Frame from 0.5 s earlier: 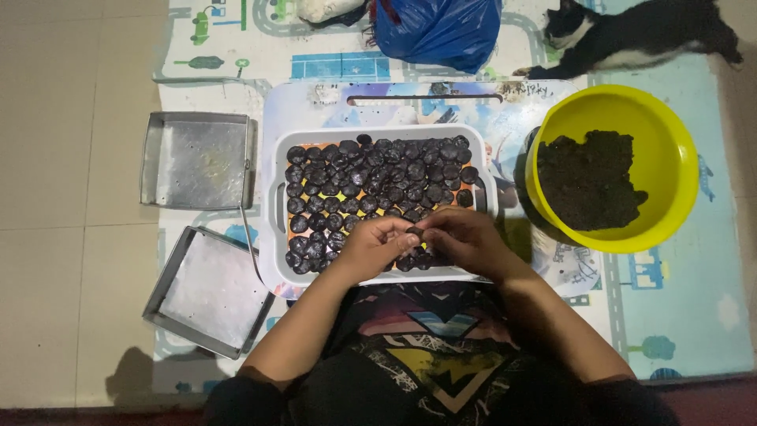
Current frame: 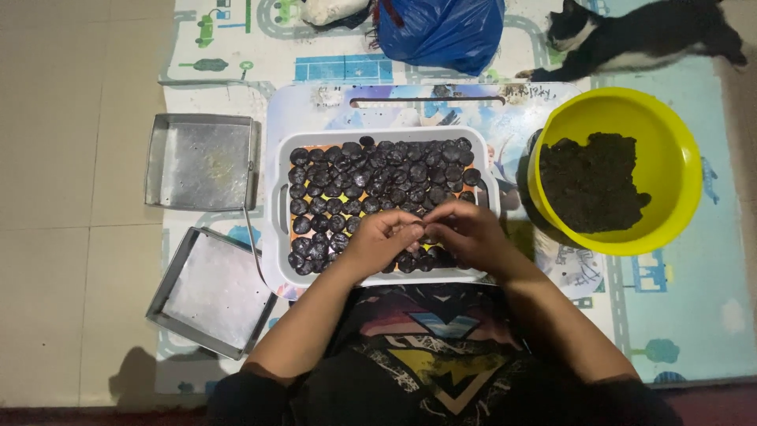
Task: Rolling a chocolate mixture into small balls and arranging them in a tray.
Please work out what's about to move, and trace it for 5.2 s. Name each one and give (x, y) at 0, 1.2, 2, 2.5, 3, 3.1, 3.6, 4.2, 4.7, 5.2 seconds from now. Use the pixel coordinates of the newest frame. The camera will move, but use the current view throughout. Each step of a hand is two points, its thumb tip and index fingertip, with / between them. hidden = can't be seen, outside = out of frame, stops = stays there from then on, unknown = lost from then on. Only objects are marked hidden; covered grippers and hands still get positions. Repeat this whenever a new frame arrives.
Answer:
small dark chocolate dough ball: (422, 225) (417, 207) (414, 175) (403, 129) (401, 129) (402, 129) (403, 132) (410, 141) (385, 190) (376, 194)
left hand: (417, 234)/(422, 224) (411, 214)/(410, 203) (408, 178)/(409, 170) (397, 136)/(392, 119) (402, 134)/(395, 114) (403, 133)/(398, 117) (404, 140)/(402, 123) (407, 142)/(407, 132) (377, 116)/(373, 102) (363, 109)/(357, 105)
right hand: (429, 232)/(425, 224) (425, 210)/(415, 204) (415, 186)/(412, 166) (411, 137)/(411, 113) (414, 138)/(415, 118) (416, 138)/(416, 116) (414, 138)/(412, 130) (414, 139)/(411, 136) (393, 189)/(392, 182) (385, 196)/(381, 187)

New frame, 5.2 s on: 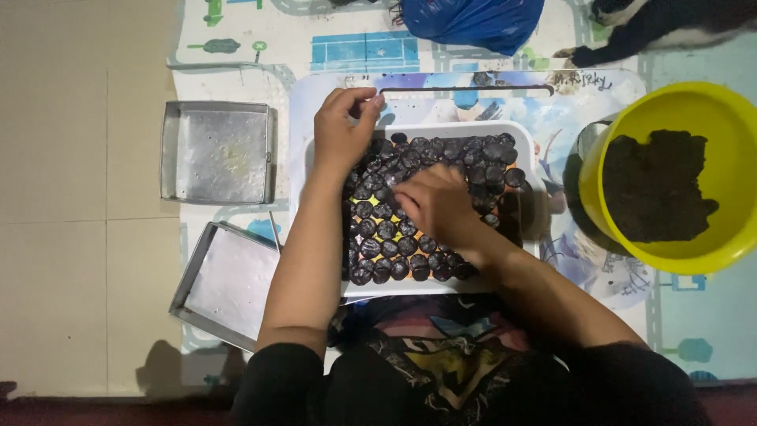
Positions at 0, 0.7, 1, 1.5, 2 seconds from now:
left hand: (378, 101)/(373, 96) (388, 115)/(378, 102) stops
right hand: (401, 196)/(398, 187) (611, 219)/(638, 159) (622, 215)/(644, 165) (630, 223)/(641, 195) (639, 227)/(638, 207)

